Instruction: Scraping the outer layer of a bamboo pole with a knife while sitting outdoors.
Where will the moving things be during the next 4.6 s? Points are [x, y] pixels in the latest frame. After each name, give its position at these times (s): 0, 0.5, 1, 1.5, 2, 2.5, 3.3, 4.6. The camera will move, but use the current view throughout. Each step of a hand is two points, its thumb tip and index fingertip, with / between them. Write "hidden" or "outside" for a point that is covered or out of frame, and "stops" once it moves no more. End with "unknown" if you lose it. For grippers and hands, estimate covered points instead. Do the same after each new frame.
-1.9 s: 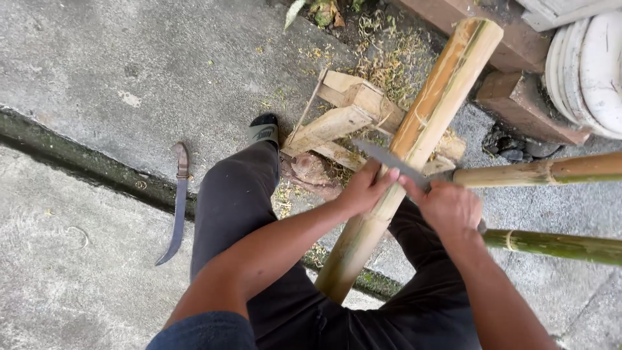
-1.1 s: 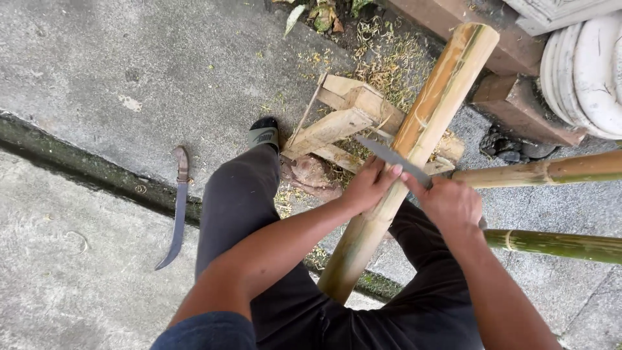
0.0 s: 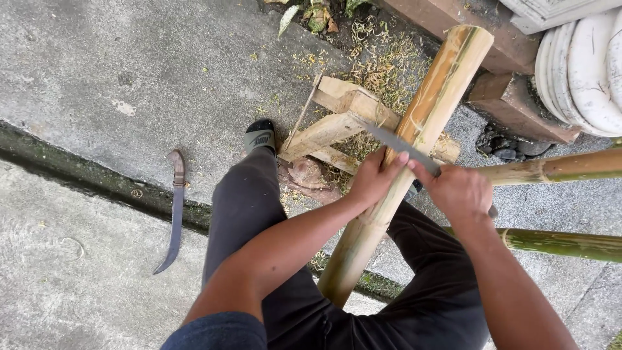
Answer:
straight steel knife: [423, 160] [439, 136] [438, 143] [436, 155] [436, 151] [445, 134] [451, 104] [417, 181]
left hand: [404, 159]/[398, 162] [417, 134]/[410, 152] [416, 140]/[402, 166] [414, 151]/[398, 173] [415, 145]/[395, 168] [418, 127]/[404, 153] [425, 121]/[409, 149] [363, 145]/[359, 156]
right hand: [408, 168]/[443, 192] [423, 148]/[460, 172] [422, 149]/[457, 171] [420, 163]/[455, 185] [420, 156]/[455, 174] [424, 136]/[460, 162] [435, 111]/[472, 137] [422, 202]/[438, 213]

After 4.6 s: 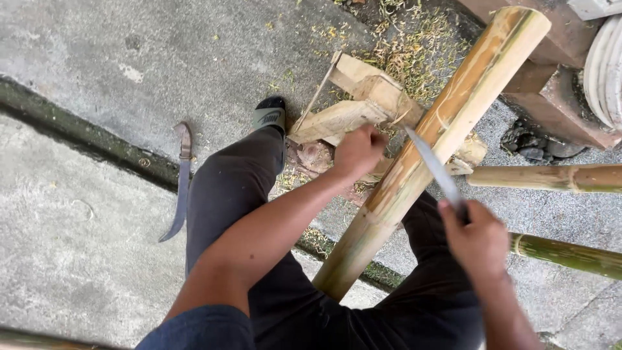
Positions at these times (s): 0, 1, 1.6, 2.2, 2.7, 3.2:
straight steel knife: [442, 180] [461, 209] [430, 205] [428, 201] [422, 193] [438, 163]
partly scraped bamboo pole: [426, 156] [401, 173] [400, 187] [394, 172] [387, 173] [393, 163]
left hand: [387, 135]/[382, 146] [459, 154]/[475, 116] [386, 257]/[372, 206] [152, 244]/[145, 250] [201, 293]/[209, 295] [210, 245]/[214, 255]
right hand: [445, 203]/[460, 217] [440, 206]/[435, 215] [419, 200]/[409, 211] [403, 205]/[393, 215] [384, 195]/[387, 205] [387, 163]/[405, 182]

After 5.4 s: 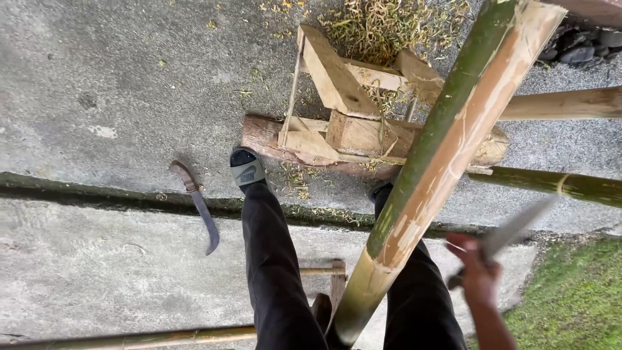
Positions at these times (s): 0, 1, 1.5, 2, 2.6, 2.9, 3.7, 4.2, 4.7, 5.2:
straight steel knife: [501, 240] hidden hidden hidden [440, 282] [417, 270] [406, 268] [410, 264] [416, 262] [420, 265]
partly scraped bamboo pole: hidden hidden hidden [370, 165] [350, 164] [345, 159] [340, 145] stops

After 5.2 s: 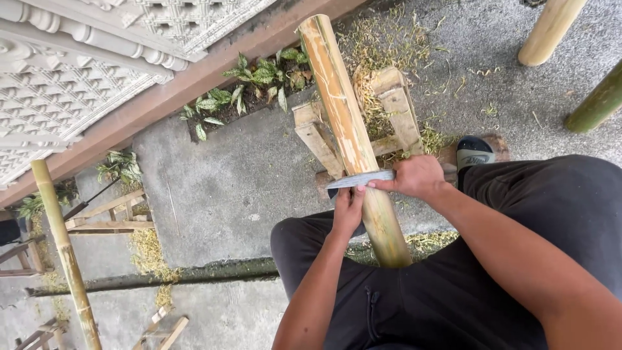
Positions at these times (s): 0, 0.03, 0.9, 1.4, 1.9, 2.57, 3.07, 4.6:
straight steel knife: [385, 176] [385, 177] [381, 166] [374, 152] [372, 141] [366, 125] [365, 117] hidden
partly scraped bamboo pole: [354, 144] [354, 145] [355, 144] [352, 142] [358, 141] [363, 141] [365, 144] [378, 166]
left hand: [362, 185]/[357, 175] [362, 185]/[357, 176] [355, 175]/[355, 172] [347, 159]/[352, 163] [347, 148]/[351, 156] [341, 130]/[344, 153] [341, 123]/[344, 153] [329, 61]/[317, 64]
right hand: [370, 189]/[404, 187] [370, 189]/[404, 186] [365, 182]/[399, 178] [354, 164]/[394, 166] [352, 153]/[391, 152] [347, 136]/[389, 140] [346, 127]/[386, 132] unknown

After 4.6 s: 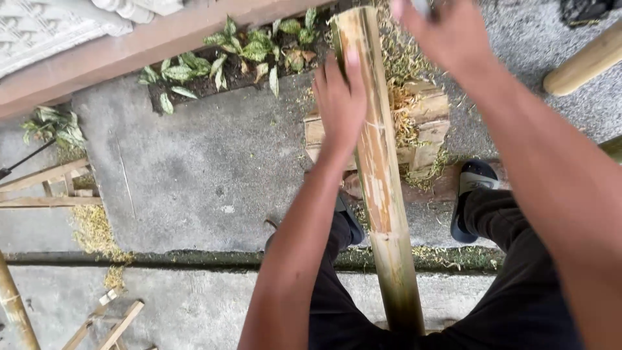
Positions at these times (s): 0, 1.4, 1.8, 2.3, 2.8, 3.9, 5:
straight steel knife: hidden [398, 206] [387, 193] [402, 210] [397, 209] [389, 175] [391, 185]
left hand: [351, 58]/[329, 52] [379, 206]/[345, 175] [378, 204]/[349, 171] [375, 211]/[345, 172] [378, 209]/[345, 172] [404, 216]/[347, 170] [375, 196]/[348, 171]

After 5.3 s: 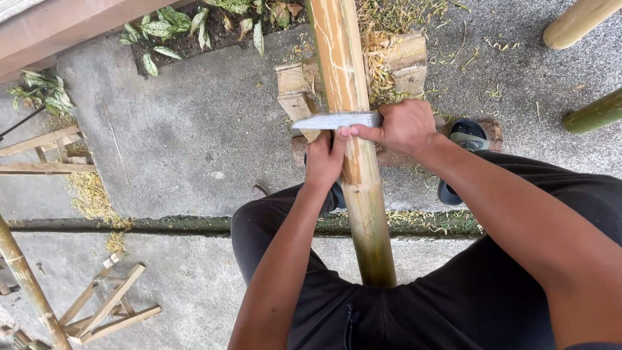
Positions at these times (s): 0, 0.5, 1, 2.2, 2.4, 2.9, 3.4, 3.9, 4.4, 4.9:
straight steel knife: [369, 121] [378, 136] [371, 118] [362, 83] [360, 72] outside [376, 77] [405, 152] [388, 137] [381, 113]
partly scraped bamboo pole: [352, 122] [351, 124] [351, 123] [355, 123] [353, 120] [353, 116] [356, 122] [362, 137] [365, 132] [366, 130]
left hand: [346, 127]/[339, 131] [360, 147]/[344, 132] [349, 124]/[340, 133] [339, 87]/[329, 116] [337, 76]/[332, 108] [320, 2]/[321, 53] outside [393, 172]/[358, 159] [396, 175]/[352, 149] [397, 173]/[353, 149]
right hand: [352, 134]/[391, 129] [363, 150]/[397, 142] [354, 132]/[393, 128] [344, 95]/[387, 105] [342, 85]/[386, 97] [330, 11]/[378, 20] unknown

